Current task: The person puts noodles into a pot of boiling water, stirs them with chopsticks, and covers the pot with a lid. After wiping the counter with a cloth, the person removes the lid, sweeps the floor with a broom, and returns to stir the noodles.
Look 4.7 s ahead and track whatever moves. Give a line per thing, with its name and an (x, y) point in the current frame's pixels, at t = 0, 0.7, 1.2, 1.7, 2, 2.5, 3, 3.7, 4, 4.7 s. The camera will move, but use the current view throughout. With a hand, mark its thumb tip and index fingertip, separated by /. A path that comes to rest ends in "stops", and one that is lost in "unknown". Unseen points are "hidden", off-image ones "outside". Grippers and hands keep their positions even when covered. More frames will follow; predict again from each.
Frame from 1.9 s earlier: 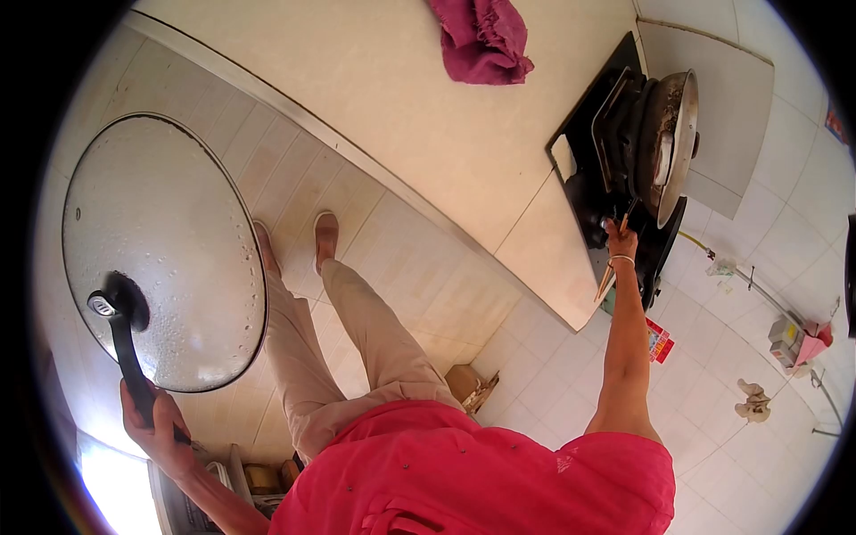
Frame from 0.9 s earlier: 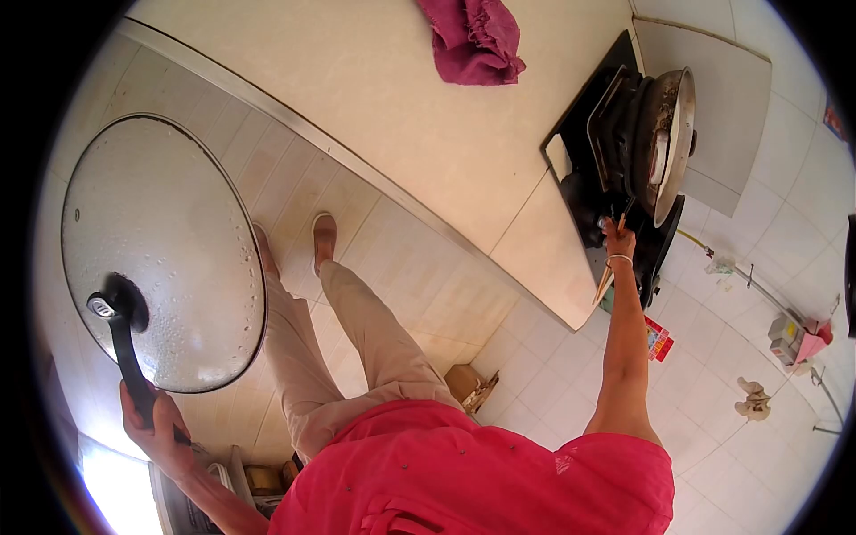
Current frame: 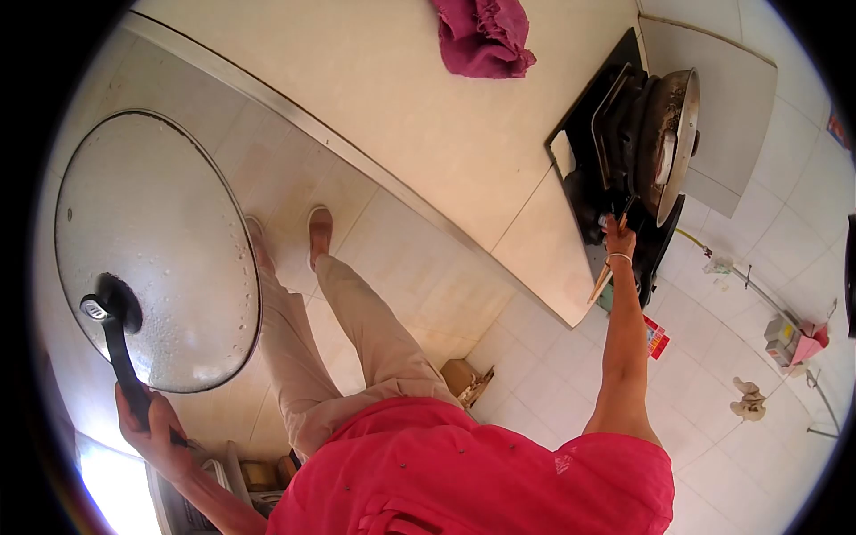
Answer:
glass lid with black handle: (156, 251) (162, 253) (151, 284) (138, 387) (187, 498) (696, 387) (656, 379) (633, 365) (630, 321) (630, 286)
pair of wooden chopsticks: (607, 263) (603, 266) (604, 270) (604, 304) (617, 352) (585, 435) (577, 415) (565, 426) (573, 400) (593, 373)
left hand: (154, 398)/(137, 372) (151, 396)/(144, 382) (157, 428)/(143, 409) outside/(183, 534) unknown
right hand: (608, 216)/(607, 228) (609, 219)/(606, 227) (614, 220)/(611, 230) (639, 249)/(619, 255) (664, 318)/(637, 315) (619, 436)/(601, 430) (594, 423)/(584, 418) (576, 441)/(569, 433) (583, 413)/(577, 407) (606, 379)/(597, 376)

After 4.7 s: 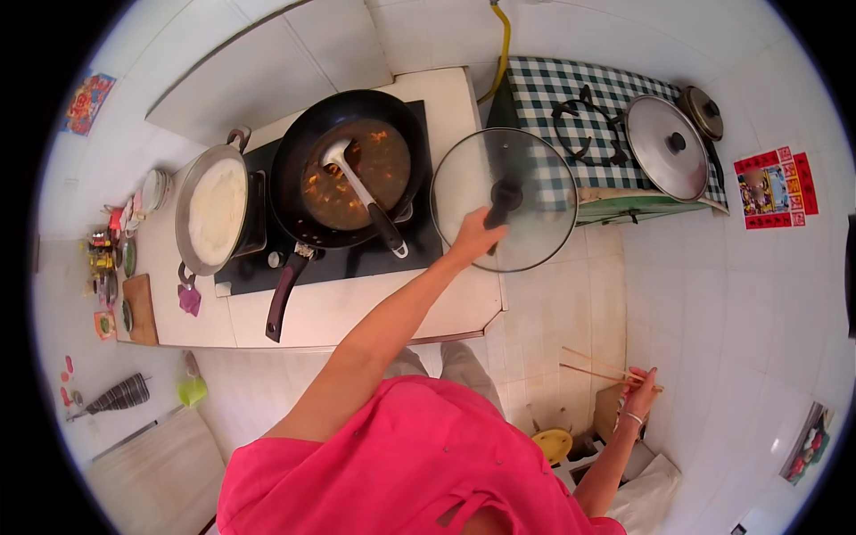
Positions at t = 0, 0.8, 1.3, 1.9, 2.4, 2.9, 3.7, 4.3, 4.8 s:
pair of wooden chopsticks: (610, 372) (491, 248) (189, 303) (183, 263) (159, 217) (173, 228) (169, 231) (154, 229) (269, 326)
left hand: (509, 229)/(501, 225) (362, 365)/(366, 365) (234, 395)/(239, 394) (206, 347)/(210, 348) (203, 334)/(194, 317) (211, 342)/(201, 315) stops
right hand: (657, 368)/(633, 371) (576, 266)/(550, 261) (179, 294)/(192, 288) (190, 276)/(185, 270) (164, 229)/(163, 223) (167, 226)/(175, 222) (163, 228)/(171, 223) (145, 224)/(156, 222) (252, 264)/(262, 269)

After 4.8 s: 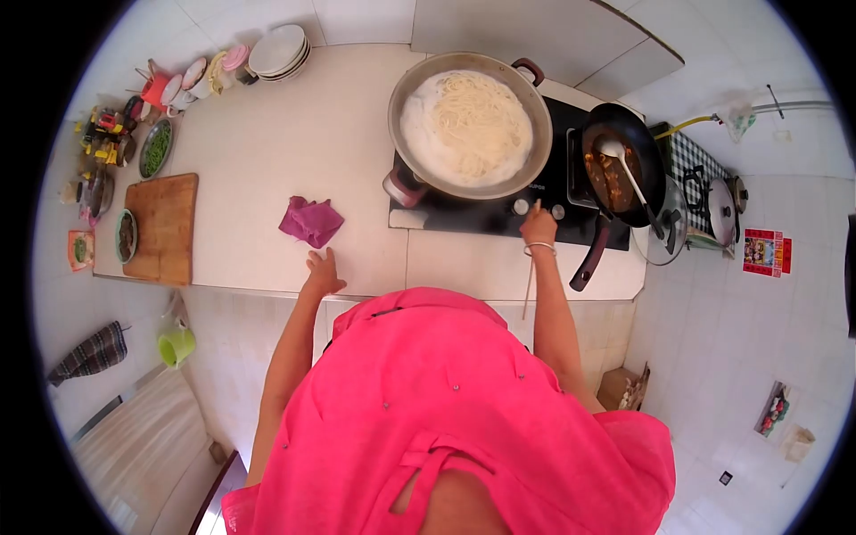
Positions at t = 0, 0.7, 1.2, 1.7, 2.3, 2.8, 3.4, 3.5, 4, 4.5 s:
pair of wooden chopsticks: (530, 274) (518, 204) (517, 202) (518, 203) (519, 202) (523, 214) (537, 271) (538, 250) (547, 168) (497, 119)
purple cloth: (310, 221) (310, 221) (310, 221) (310, 221) (310, 221) (310, 221) (310, 221) (310, 218) (368, 245) (379, 253)
left hand: (345, 288)/(324, 248) (344, 288)/(325, 248) (343, 287)/(324, 249) (341, 288)/(324, 248) (343, 287)/(324, 249) (345, 286)/(325, 248) (314, 243)/(305, 229) (319, 236)/(312, 218) (383, 271)/(389, 258) (392, 285)/(397, 274)
right hand: (528, 206)/(532, 214) (511, 204)/(520, 208) (511, 205)/(520, 208) (512, 204)/(521, 208) (512, 205)/(522, 208) (511, 209)/(520, 219) (513, 235)/(519, 244) (522, 229)/(526, 242) (579, 160)/(563, 163) (505, 127)/(508, 120)

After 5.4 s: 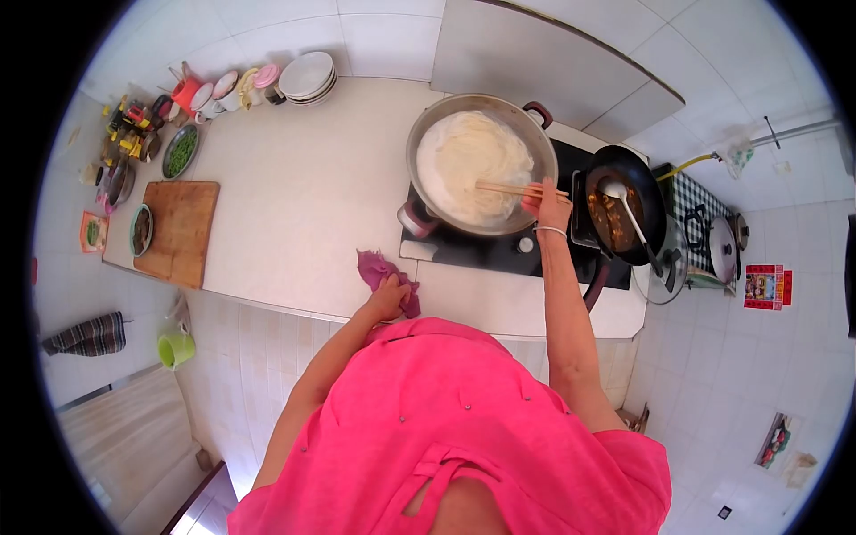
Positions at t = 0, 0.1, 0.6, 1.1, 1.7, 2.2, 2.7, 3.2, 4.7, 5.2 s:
pair of wooden chopsticks: (523, 191) (515, 185) (551, 159) (541, 158) (530, 173) (535, 179) (543, 181) (543, 177) (532, 199) (514, 161)
left hand: (400, 307)/(405, 299) (400, 307)/(405, 299) (399, 306)/(405, 300) (400, 304)/(404, 299) (399, 304)/(404, 299) (400, 304)/(405, 299) (400, 303)/(404, 300) (401, 304)/(405, 299) (420, 310)/(428, 292) (349, 339)/(349, 334)
right hand: (548, 177)/(532, 184) (542, 172)/(526, 178) (554, 151)/(551, 153) (563, 150)/(550, 156) (541, 157)/(532, 165) (549, 159)/(540, 171) (554, 162)/(549, 170) (552, 165)/(553, 169) (561, 202)/(553, 194) (556, 155)/(537, 153)

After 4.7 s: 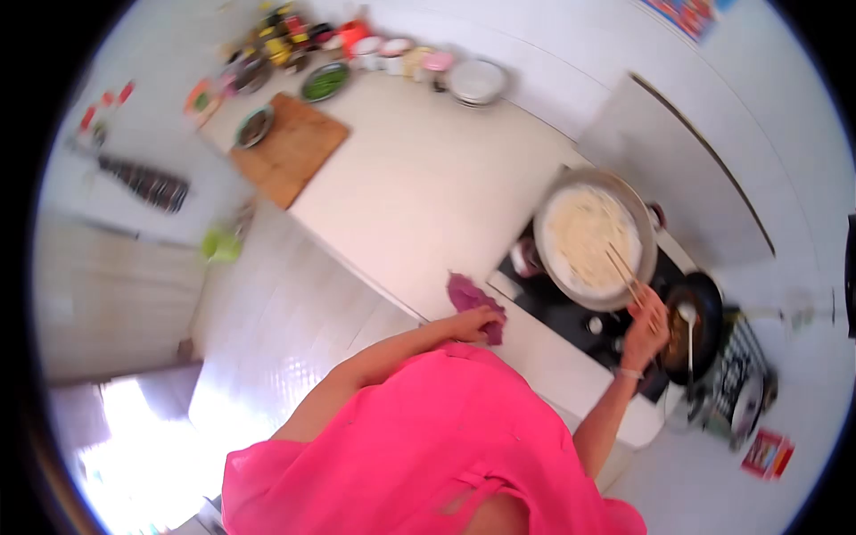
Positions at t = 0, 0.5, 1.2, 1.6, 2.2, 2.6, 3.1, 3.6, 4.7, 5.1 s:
pair of wooden chopsticks: (633, 285) (636, 248) (348, 187) (238, 225) (168, 276) (167, 370) (142, 400) (111, 394) (105, 442) hidden
door with dark red edge and handle: (127, 408) (127, 408) (127, 408) (127, 408) (127, 408) (127, 408) (127, 408) (127, 408) (100, 412) (152, 480)
left hand: (485, 335)/(499, 323) (404, 327)/(406, 323) (319, 378)/(319, 374) (254, 299)/(263, 294) (170, 264)/(179, 250) (167, 360)/(169, 352) (141, 383)/(142, 382) (111, 379)/(111, 378) (104, 429)/(102, 428) (127, 462)/(129, 463)
right hand: (654, 298)/(650, 289) (670, 258)/(655, 250) (392, 171)/(385, 176) (247, 199)/(247, 208) (173, 248)/(175, 256) (175, 276)/(179, 279) (199, 272)/(204, 270) (119, 332)/(120, 331) (112, 406)/(109, 401) (127, 411)/(125, 412)

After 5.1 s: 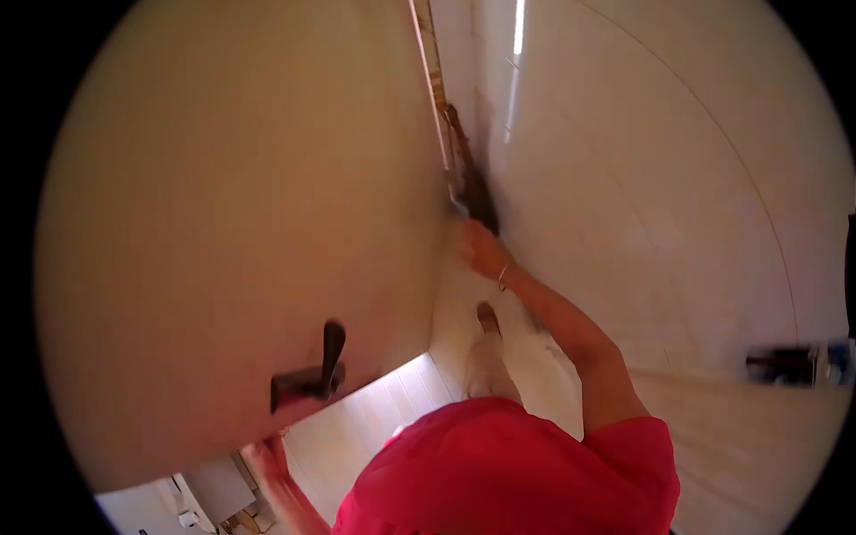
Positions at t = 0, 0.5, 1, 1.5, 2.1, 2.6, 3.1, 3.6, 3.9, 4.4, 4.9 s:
pair of wooden chopsticks: hidden hidden hidden (269, 426) (210, 423) (283, 449) (348, 488) (395, 528) outside outside outside
short straw broom: (468, 174) (465, 146) (468, 153) (482, 286) (486, 496) outside outside outside outside outside outside
door with dark red edge and handle: (267, 227) (292, 213) (298, 214) (286, 257) (270, 359) (416, 452) (474, 216) stops
left hand: (252, 424)/(252, 410) (250, 438)/(247, 416) (251, 433)/(252, 414) (253, 419)/(256, 409) (257, 421)/(255, 396) (336, 451)/(342, 438) (377, 495)/(391, 482) (395, 534)/(402, 526) outside outside outside
right hand: (463, 248)/(463, 227) (448, 111)/(452, 111) (458, 148)/(457, 155) (500, 326)/(500, 328) (488, 525)/(489, 529) outside outside outside outside outside outside

